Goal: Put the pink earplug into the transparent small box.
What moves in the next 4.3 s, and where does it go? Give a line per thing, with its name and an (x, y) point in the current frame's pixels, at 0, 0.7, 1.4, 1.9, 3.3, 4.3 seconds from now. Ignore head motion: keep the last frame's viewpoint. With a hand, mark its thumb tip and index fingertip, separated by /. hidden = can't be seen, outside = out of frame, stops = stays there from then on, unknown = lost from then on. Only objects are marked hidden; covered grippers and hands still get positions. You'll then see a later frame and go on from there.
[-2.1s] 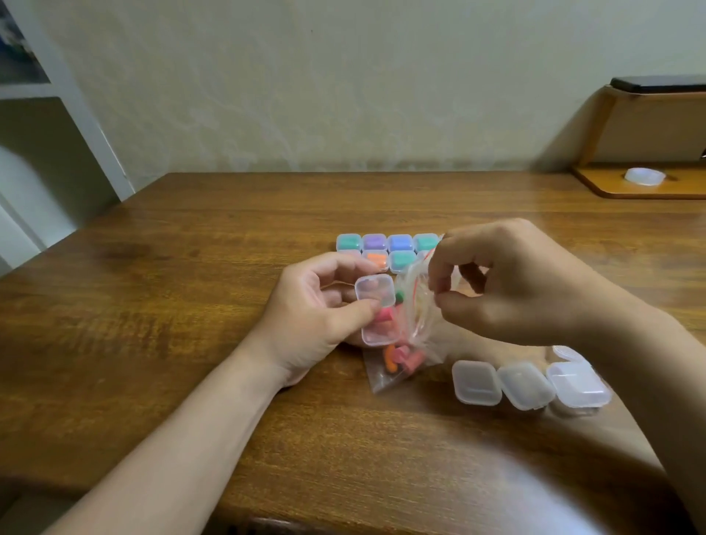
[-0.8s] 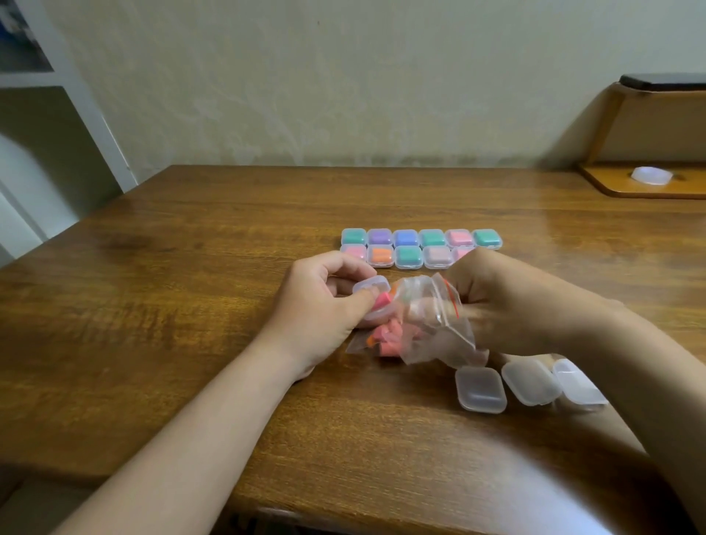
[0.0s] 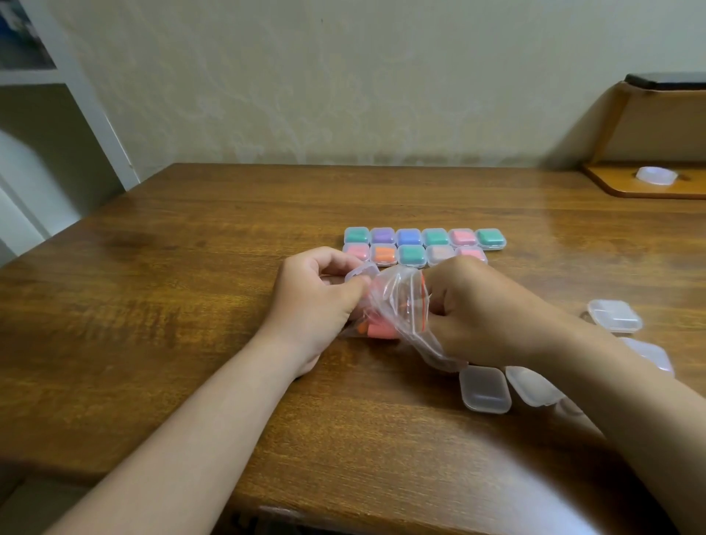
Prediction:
clear zip bag of earplugs: (397, 314) (391, 317) (399, 298) (401, 320) (414, 326) (414, 326)
small transparent box: (363, 279) (362, 279) (360, 254) (417, 250) (432, 254) (443, 245)
pink earplug: hidden hidden (369, 252) (425, 255) (432, 255) hidden
left hand: (371, 277)/(366, 275) (370, 272)/(365, 275) (365, 244)/(359, 239) (418, 245)/(415, 239) (419, 237)/(423, 236) (432, 254)/(435, 229)
right hand: (403, 312)/(443, 332) (407, 323)/(441, 332) (420, 307)/(423, 308) (429, 312)/(425, 314) (446, 265)/(443, 246) (454, 253)/(437, 231)

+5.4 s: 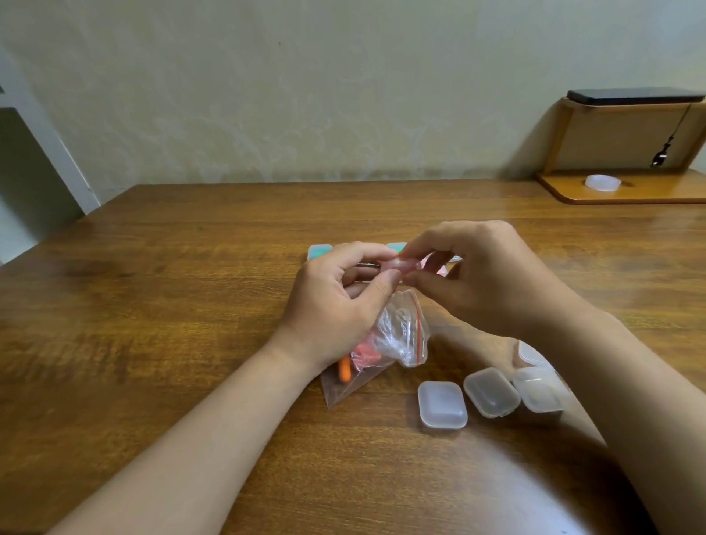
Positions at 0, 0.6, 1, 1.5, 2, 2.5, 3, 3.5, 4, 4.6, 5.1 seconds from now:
small transparent box: (400, 268) (467, 263) (459, 268) stops
small transparent box: (532, 353) (532, 353) (532, 353) (532, 353) (532, 353) (532, 343) (479, 259) (423, 250) (420, 253) (404, 253) (380, 251)
left hand: (394, 277)/(399, 254) (383, 272)/(394, 256) (383, 276)/(395, 266) (388, 272)/(395, 277) (531, 317)/(528, 298) (557, 359)/(578, 339) (505, 280)/(494, 249) (440, 265)/(422, 222) (409, 258)/(410, 247) (384, 225)/(391, 218) (365, 228)/(386, 216)
right hand: (403, 275)/(397, 260) (470, 263)/(468, 249) (464, 270)/(456, 258) (476, 268)/(462, 253) (529, 273)/(518, 267) (541, 266)/(534, 253) (518, 220)/(494, 226) (451, 254)/(440, 232) (436, 251)/(431, 237) (425, 285)/(401, 226) (418, 296)/(399, 282)

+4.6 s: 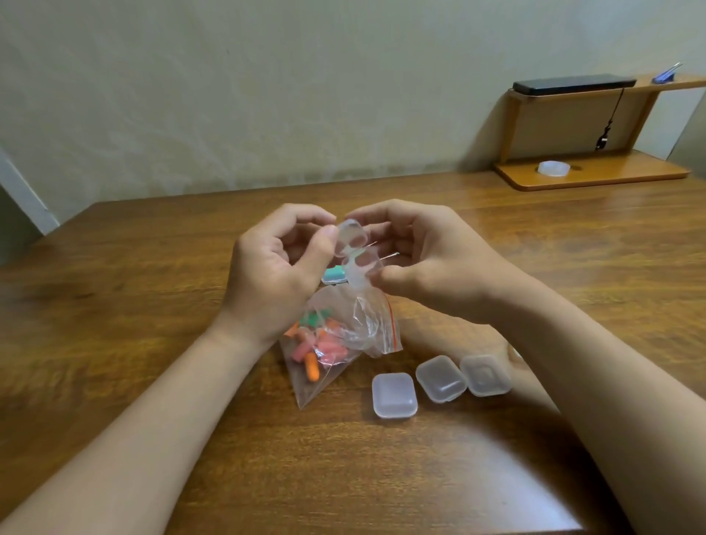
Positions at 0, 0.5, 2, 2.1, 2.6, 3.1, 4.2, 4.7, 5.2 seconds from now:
clear zip bag of earplugs: (339, 334) (339, 334) (354, 333) (354, 333) (358, 325) (366, 316) (363, 328) (363, 328) (368, 322)
small transparent box: (355, 252) (332, 252) (352, 276) (351, 276) (351, 276) (353, 275) (353, 265) (354, 262) (349, 270)
pink earplug: hidden hidden hidden hidden hidden (396, 253) (356, 276) (355, 275) (351, 280)
left hand: (330, 227)/(335, 219) (313, 230)/(330, 218) (328, 255)/(356, 248) (329, 255)/(356, 249) (325, 256)/(352, 250) (332, 260)/(355, 242) (346, 269)/(361, 226) (352, 276)/(360, 225) (344, 282)/(355, 236)
right hand: (374, 281)/(346, 227) (373, 293)/(353, 280) (359, 324)/(377, 324) (357, 324)/(374, 323) (363, 310)/(373, 304) (405, 244)/(404, 241) (364, 276)/(353, 267) (365, 273)/(354, 264) (401, 288)/(403, 279)

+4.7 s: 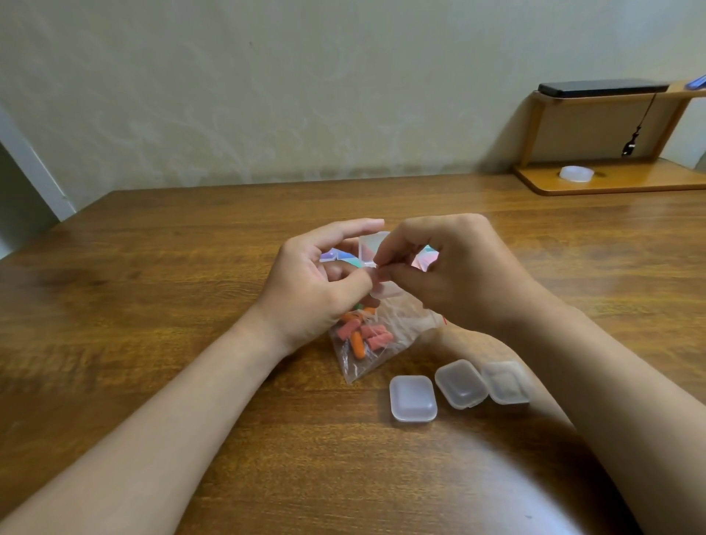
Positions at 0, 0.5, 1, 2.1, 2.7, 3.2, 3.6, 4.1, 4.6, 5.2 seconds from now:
clear zip bag of earplugs: (382, 328) (387, 322) (387, 322) (382, 326) (379, 325) (386, 316) (389, 305) (379, 317) stops
small transparent box: (374, 260) (368, 268) (366, 269) (366, 269) (363, 269) (360, 268) (358, 265) (360, 256) (365, 254) (366, 249)
pink earplug: hidden hidden hidden hidden hidden hidden (423, 262) (411, 238) (391, 265) (382, 262)
left hand: (371, 275)/(383, 223) (363, 280)/(376, 234) (361, 281)/(372, 237) (367, 280)/(375, 236) (364, 276)/(373, 235) (365, 277)/(372, 237) (362, 275)/(367, 233) (371, 267)/(364, 221) (373, 264)/(367, 222) (370, 254)/(374, 239)
right hand: (385, 271)/(374, 262) (420, 288)/(424, 279) (395, 314)/(395, 315) (383, 323)/(389, 329) (386, 312)/(391, 323) (397, 295)/(399, 299) (431, 259)/(438, 265) (420, 245)/(430, 250) (395, 269)/(406, 270) (381, 269)/(377, 252)

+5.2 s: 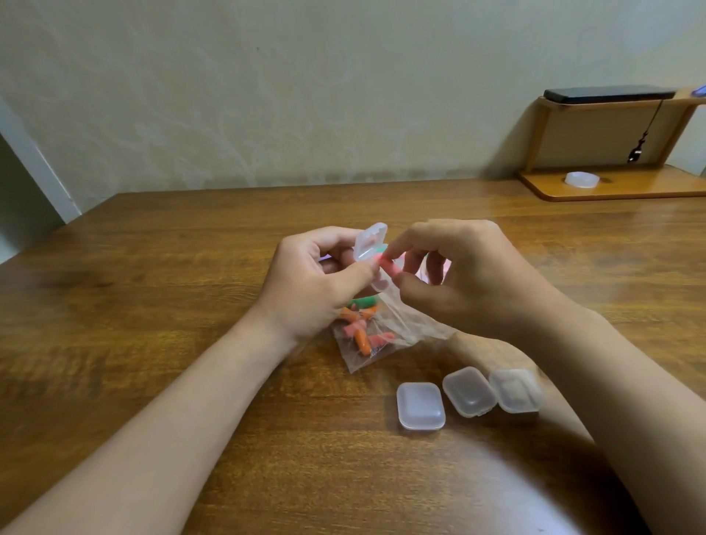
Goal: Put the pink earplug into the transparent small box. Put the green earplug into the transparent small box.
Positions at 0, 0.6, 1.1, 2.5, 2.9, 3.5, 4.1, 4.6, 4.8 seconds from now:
small transparent box: (374, 254) (380, 255) (389, 247) (387, 260) (368, 255) (302, 291) (297, 297) stops
left hand: (378, 259)/(381, 244) (386, 264)/(386, 249) (388, 287)/(391, 229) (377, 267)/(379, 251) (364, 262)/(360, 249) (296, 301)/(300, 287) (284, 307)/(302, 292) (347, 321)/(346, 317) (421, 388)/(409, 366)
right hand: (388, 275)/(385, 257) (379, 278)/(399, 265) (389, 254)/(400, 261) (389, 261)/(389, 251) (386, 272)/(381, 242) (388, 304)/(392, 309) (391, 303)/(392, 305) (393, 300)/(394, 302) (399, 296)/(403, 303)

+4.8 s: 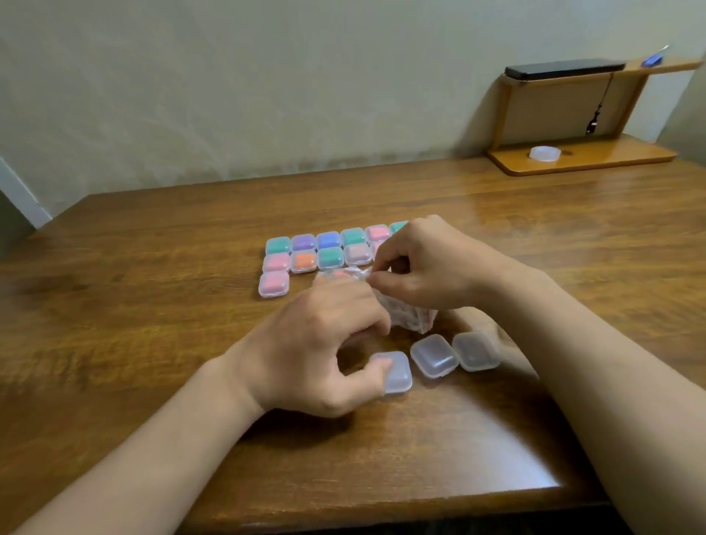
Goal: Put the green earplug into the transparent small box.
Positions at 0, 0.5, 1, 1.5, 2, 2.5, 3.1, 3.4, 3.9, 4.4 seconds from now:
clear zip bag of earplugs: (395, 307) (395, 307) (395, 307) (395, 307) (395, 307) (395, 307) (395, 307) (395, 307) (365, 296) (365, 295)
small transparent box: (392, 373) (390, 361) (361, 241) (362, 236) (356, 240) (346, 240) (346, 241) (339, 237) (325, 250) (327, 254)
left hand: (388, 356)/(378, 337) (396, 371)/(392, 343) (372, 250)/(357, 226) (348, 241)/(352, 239) (331, 220)/(341, 212) (317, 213)/(328, 203) (323, 221)/(334, 204) (329, 237)/(327, 203) (311, 250)/(320, 218) (311, 254)/(320, 222)
right hand: (367, 275)/(373, 281) (367, 272)/(370, 278) (375, 226)/(368, 231) (362, 233)/(360, 220) (374, 259)/(348, 222) (359, 263)/(347, 203) (362, 264)/(353, 208) (385, 242)/(367, 217) (403, 269)/(408, 274) (375, 280)/(373, 280)

